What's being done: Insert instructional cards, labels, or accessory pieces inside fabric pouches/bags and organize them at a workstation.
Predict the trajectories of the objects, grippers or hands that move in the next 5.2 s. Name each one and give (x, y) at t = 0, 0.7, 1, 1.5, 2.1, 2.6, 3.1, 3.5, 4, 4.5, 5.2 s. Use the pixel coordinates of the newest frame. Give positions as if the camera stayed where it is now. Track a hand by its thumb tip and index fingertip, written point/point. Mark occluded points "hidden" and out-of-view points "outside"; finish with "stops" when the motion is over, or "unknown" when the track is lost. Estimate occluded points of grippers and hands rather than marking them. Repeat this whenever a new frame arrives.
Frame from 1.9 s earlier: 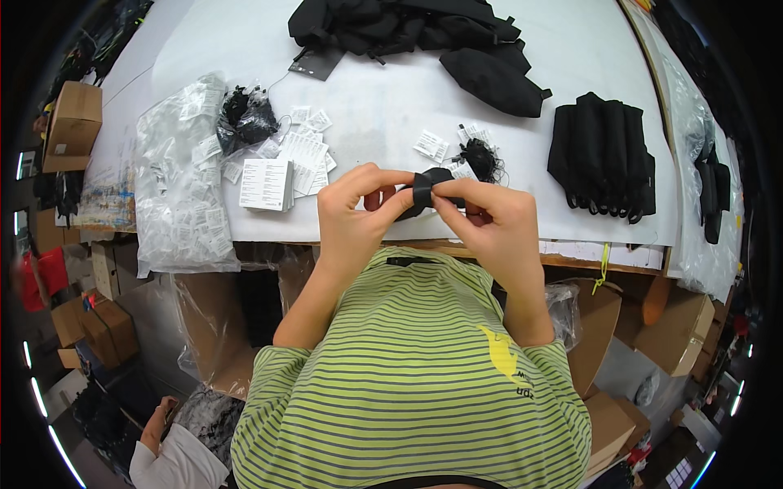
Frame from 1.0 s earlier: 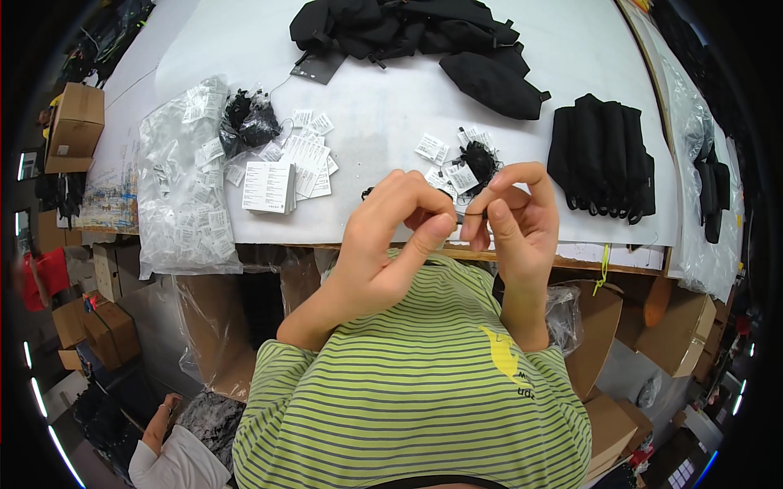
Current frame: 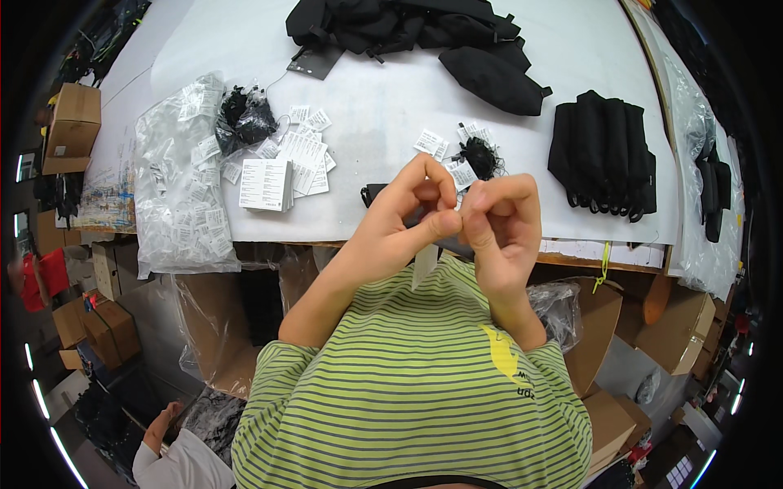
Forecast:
black zippered pouch: (382, 196) (417, 203) (423, 201) (428, 183) (409, 194) (428, 280) (427, 278) (446, 261) (422, 247) (447, 206) (404, 169)
folded hang tag with string: (425, 263) (462, 230) (473, 227) (476, 219) (503, 194) (534, 176) (517, 178) hidden hidden hidden hidden
small white sachet: (431, 144) (431, 144) (431, 144) (431, 144) (431, 144) (431, 144) (431, 144) (431, 144) (431, 145) (439, 197) hidden
left hand: (459, 217)/(449, 201) (409, 214)/(405, 192) (409, 214)/(406, 198) (408, 197)/(403, 191) (392, 210)/(380, 205) (407, 295)/(403, 286) (410, 291)/(403, 276) (431, 261)/(430, 244) (422, 148)/(423, 130) (424, 192)/(423, 163) (407, 177)/(400, 155)
right hand: (462, 217)/(481, 197) (518, 173)/(526, 158) (536, 180)/(543, 165) (511, 188)/(522, 161) (506, 195)/(498, 185) (533, 174)/(515, 167) (516, 172)/(499, 170) (449, 241)/(462, 238) (450, 286)/(464, 268) (475, 242)/(481, 232) (449, 222)/(456, 197)

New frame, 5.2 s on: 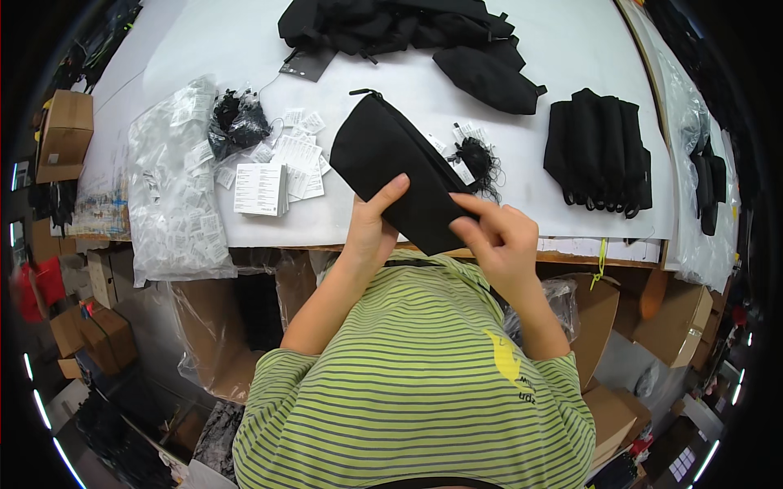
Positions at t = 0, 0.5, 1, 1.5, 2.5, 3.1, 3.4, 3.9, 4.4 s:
black zippered pouch: (401, 171) (444, 226) (437, 222) (413, 195) (403, 183) (386, 166) (418, 188) (426, 209) (453, 183)
left hand: (404, 180)/(396, 157) (450, 211)/(447, 191) (440, 197)/(440, 184) (408, 162)/(419, 161) (404, 156)/(403, 149) (376, 143)/(372, 132) (381, 163)/(388, 155) (378, 188)/(381, 176) (423, 301)/(445, 296)
right hand: (448, 225)/(455, 199) (498, 150)/(486, 142) (482, 182)/(493, 185) (437, 244)/(454, 240) (466, 220)/(466, 174) (426, 322)/(402, 291) (452, 226)/(435, 186) (482, 211)/(487, 187) (502, 180)/(503, 176)

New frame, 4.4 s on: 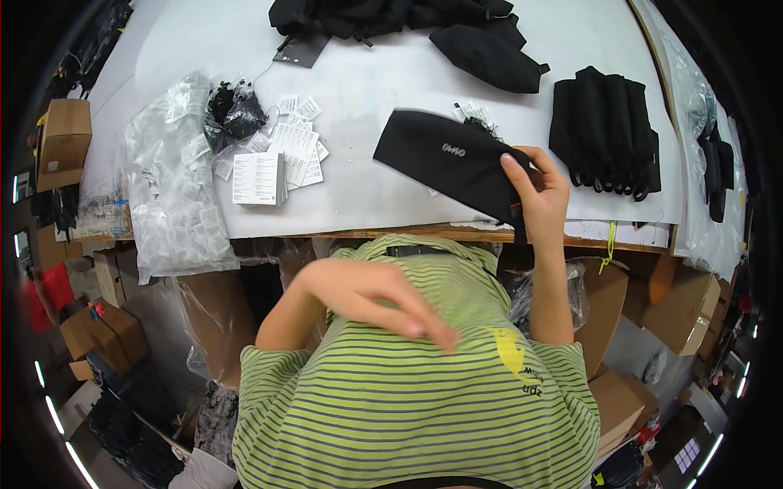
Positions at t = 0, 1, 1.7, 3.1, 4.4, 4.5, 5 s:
black zippered pouch: (453, 165) (643, 148) (646, 141) stops
folded black and white hang tag: (256, 178) (251, 174) (302, 171) (377, 187) (425, 216) (417, 208) (422, 210)
black tag string: hidden hidden (469, 126) (529, 182) (458, 191) (450, 202) (450, 196)
left hand: (420, 289)/(443, 283) (250, 170)/(221, 169) (319, 169)/(310, 161) (392, 191)/(378, 173) (445, 216)/(442, 211) (439, 208)/(435, 202) (435, 209)/(430, 190)
right hand: (504, 161)/(505, 157) (636, 156)/(646, 144) (439, 148)/(444, 143) (526, 183)/(533, 179) (456, 196)/(464, 193) (453, 208)/(459, 205) (452, 207)/(458, 200)

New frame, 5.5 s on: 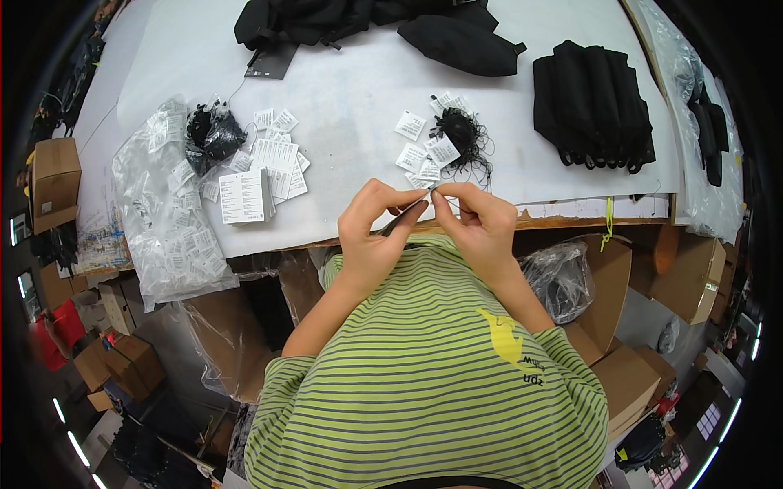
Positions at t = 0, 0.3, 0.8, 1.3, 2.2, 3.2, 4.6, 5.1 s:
folded black and white hang tag: (405, 214) (422, 224) (414, 180) (444, 174) (443, 203) (461, 205) hidden hidden
black tag string: (433, 189) (437, 200) (425, 175) (467, 176) (460, 192) (462, 212) (437, 213) (439, 212)
black zippered pouch: hidden hidden outside outside (396, 141) (422, 147) stops
pair of black pouches: hidden hidden (307, 11) (328, 6) (345, 112) (350, 121) stops
left hand: (418, 207)/(417, 196) (414, 204)/(421, 200) (411, 153)/(411, 156) outside/(296, 39) (336, 105)/(337, 78) (402, 222)/(417, 216) (415, 213)/(416, 211) (430, 219)/(426, 222)
right hand: (435, 199)/(442, 194) (442, 202)/(445, 193) (436, 186)/(435, 186) (461, 180)/(460, 182) (455, 194)/(454, 195) (465, 216)/(466, 213) (460, 208)/(459, 197) (446, 207)/(443, 194)

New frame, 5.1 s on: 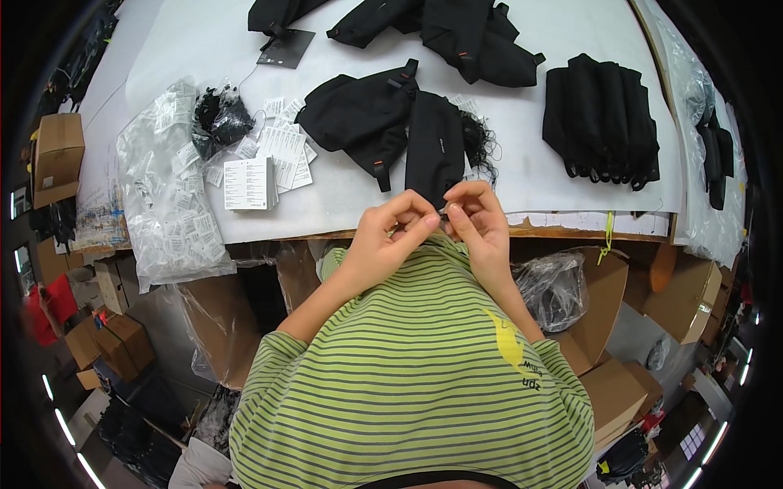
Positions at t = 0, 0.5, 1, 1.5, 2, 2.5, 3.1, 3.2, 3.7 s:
black zippered pouch: (436, 147) (435, 146) (435, 147) (434, 148) (440, 151) (446, 204) (427, 215) (426, 214) (417, 230)
left hand: (434, 220)/(429, 223) (436, 218)/(432, 219) (435, 217)/(432, 219) (435, 223)/(428, 220) (463, 271)/(456, 263) (418, 218)/(430, 199) (400, 232)/(416, 223) (398, 243)/(411, 232) (401, 279)/(399, 257)
right hand: (450, 210)/(449, 196) (448, 211)/(450, 198) (449, 210)/(449, 194) (445, 216)/(448, 200) (424, 172)/(442, 146) (468, 199)/(467, 189) (447, 212)/(444, 204) (443, 209)/(441, 200) (434, 207)/(438, 191)

